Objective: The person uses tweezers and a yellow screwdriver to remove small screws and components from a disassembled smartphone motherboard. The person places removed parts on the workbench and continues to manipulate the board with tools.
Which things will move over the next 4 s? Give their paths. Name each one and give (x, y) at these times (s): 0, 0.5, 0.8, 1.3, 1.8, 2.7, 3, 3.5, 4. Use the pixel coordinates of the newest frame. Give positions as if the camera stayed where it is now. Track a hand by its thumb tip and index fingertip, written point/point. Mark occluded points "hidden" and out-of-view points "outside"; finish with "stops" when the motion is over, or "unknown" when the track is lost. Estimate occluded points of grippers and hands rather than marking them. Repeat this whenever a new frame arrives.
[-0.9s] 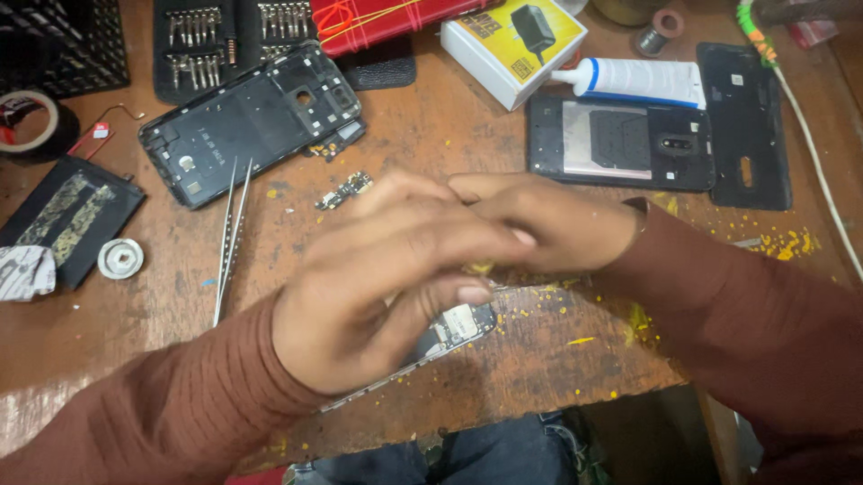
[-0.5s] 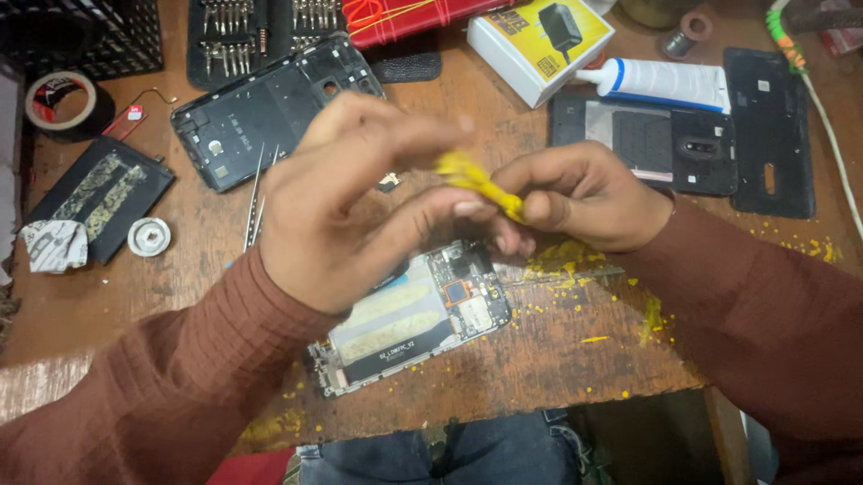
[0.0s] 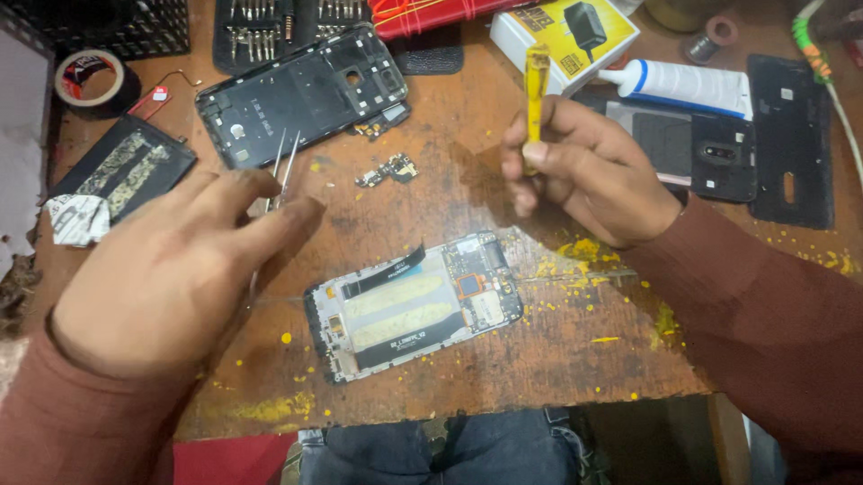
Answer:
yellow screwdriver: (534, 110) (537, 131) (533, 138) (533, 161) (513, 176) (509, 181) (510, 174) (502, 221) (523, 235)
metal tweezers: (274, 202) (260, 220) (134, 171) (147, 93) (150, 113) (169, 116) (173, 126) (326, 202) (338, 203)
left hand: (261, 251)/(309, 203) (227, 245)/(255, 208) (240, 131)/(209, 95) (226, 90)/(211, 45) (222, 130)/(226, 111) (230, 130)/(234, 116) (256, 147)/(265, 138) (371, 220)/(387, 216) (379, 218)/(396, 212)
right hand: (540, 152)/(518, 144) (534, 192)/(527, 161) (511, 204)/(515, 172) (505, 198)/(497, 177) (493, 209)/(484, 191) (492, 213)/(483, 193) (489, 207)/(482, 187) (480, 256)/(462, 223) (482, 251)/(479, 228)

